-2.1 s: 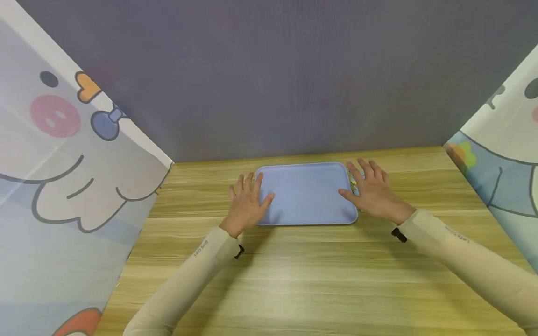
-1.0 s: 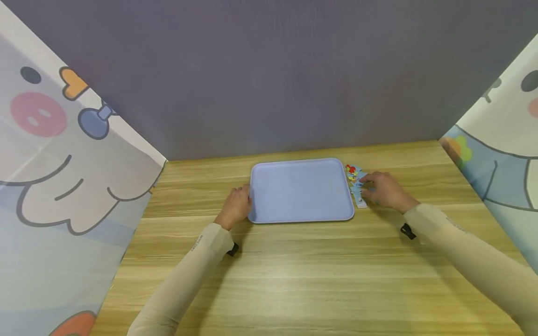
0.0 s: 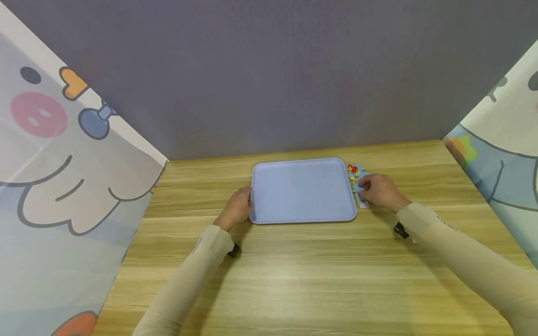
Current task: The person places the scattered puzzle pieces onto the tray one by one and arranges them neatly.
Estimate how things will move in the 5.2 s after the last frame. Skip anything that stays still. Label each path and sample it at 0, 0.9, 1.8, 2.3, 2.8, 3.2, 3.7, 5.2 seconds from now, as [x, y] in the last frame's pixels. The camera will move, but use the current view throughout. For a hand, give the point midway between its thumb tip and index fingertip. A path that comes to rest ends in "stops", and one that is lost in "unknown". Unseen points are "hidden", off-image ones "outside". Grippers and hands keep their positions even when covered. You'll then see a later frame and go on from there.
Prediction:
small light blue puzzle piece: [360, 185] [361, 180] [316, 174] [297, 180] [282, 182] [272, 181] [264, 178] [264, 180]
right hand: [364, 193] [358, 181] [321, 177] [302, 180] [284, 184] [274, 182] [266, 181] [284, 187]

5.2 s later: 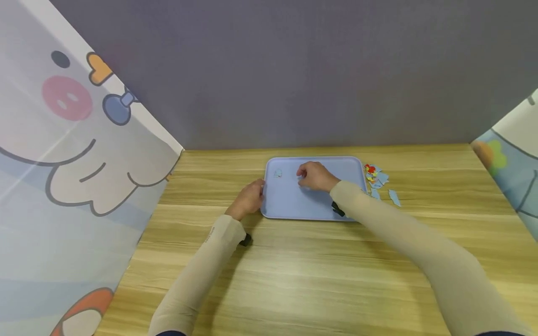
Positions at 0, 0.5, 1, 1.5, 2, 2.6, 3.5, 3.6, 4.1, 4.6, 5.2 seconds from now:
blue and white puzzle piece: [376, 195] [376, 195] [376, 195] [376, 195] [376, 195] [376, 195] [376, 200] [376, 200] [375, 191] [359, 182] [322, 181]
right hand: [299, 181] [319, 170] [334, 175] [367, 177] [380, 190] [379, 201] [380, 203] [380, 202] [380, 193] [361, 182] [324, 183]

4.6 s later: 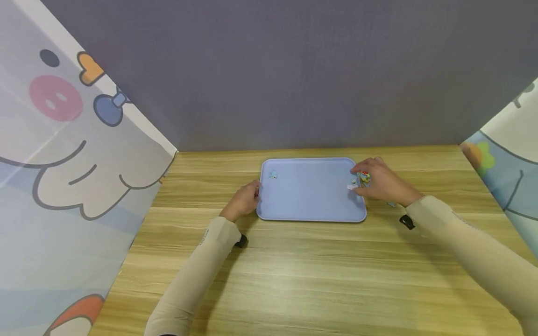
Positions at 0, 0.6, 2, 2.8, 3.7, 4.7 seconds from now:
blue and white puzzle piece: [354, 183] [318, 182] [285, 180] stops
right hand: [356, 183] [319, 184] [284, 182] [288, 178] [329, 172] [370, 184]

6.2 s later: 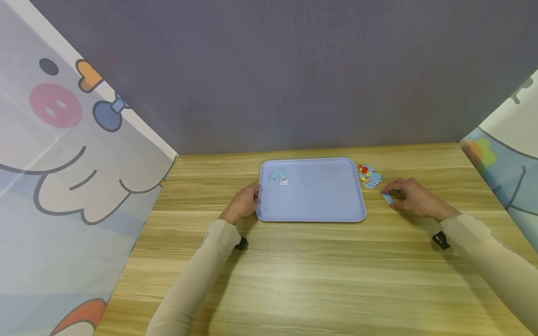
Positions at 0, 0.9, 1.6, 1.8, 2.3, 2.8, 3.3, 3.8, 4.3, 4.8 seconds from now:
long light blue puzzle piece: [388, 199] [388, 200] [387, 199] [387, 196] [374, 189] [348, 183] [326, 180] [308, 187] [295, 180] [292, 178]
right hand: [391, 201] [393, 203] [393, 203] [393, 201] [381, 193] [354, 187] [331, 183] [311, 189] [298, 183] [294, 180]

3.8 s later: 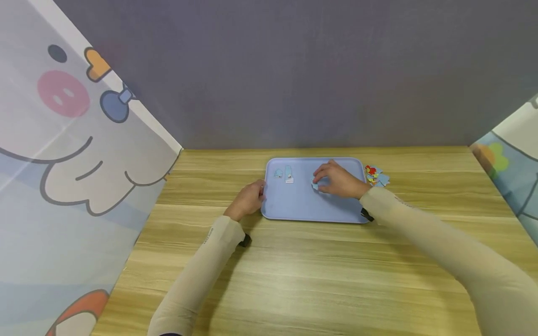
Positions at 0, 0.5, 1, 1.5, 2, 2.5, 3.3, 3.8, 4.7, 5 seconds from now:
long light blue puzzle piece: [315, 186] [302, 179] [299, 176] stops
red and yellow puzzle piece: [371, 170] [371, 170] [371, 170] [371, 170] [371, 170] [371, 170] [371, 170] [372, 170] [359, 164] [347, 165]
right hand: [318, 188] [305, 181] [301, 178] [304, 178] [325, 169] [361, 163] [380, 173] [375, 171] [358, 164] [347, 166]

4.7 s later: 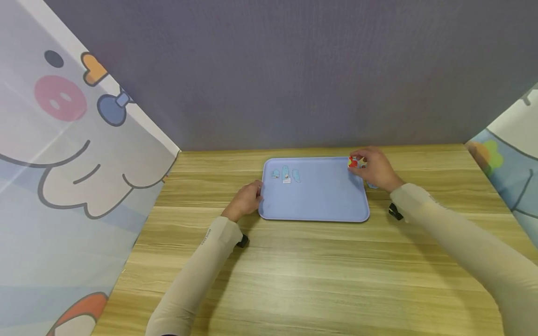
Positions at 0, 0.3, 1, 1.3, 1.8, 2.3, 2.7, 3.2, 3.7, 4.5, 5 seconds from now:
red and yellow puzzle piece: [355, 163] [343, 164] [317, 171] [312, 172] [307, 173] stops
right hand: [354, 163] [342, 165] [316, 175] [310, 176] [305, 177] [306, 177] [315, 173] [336, 173] [349, 172] [379, 178] [375, 177]

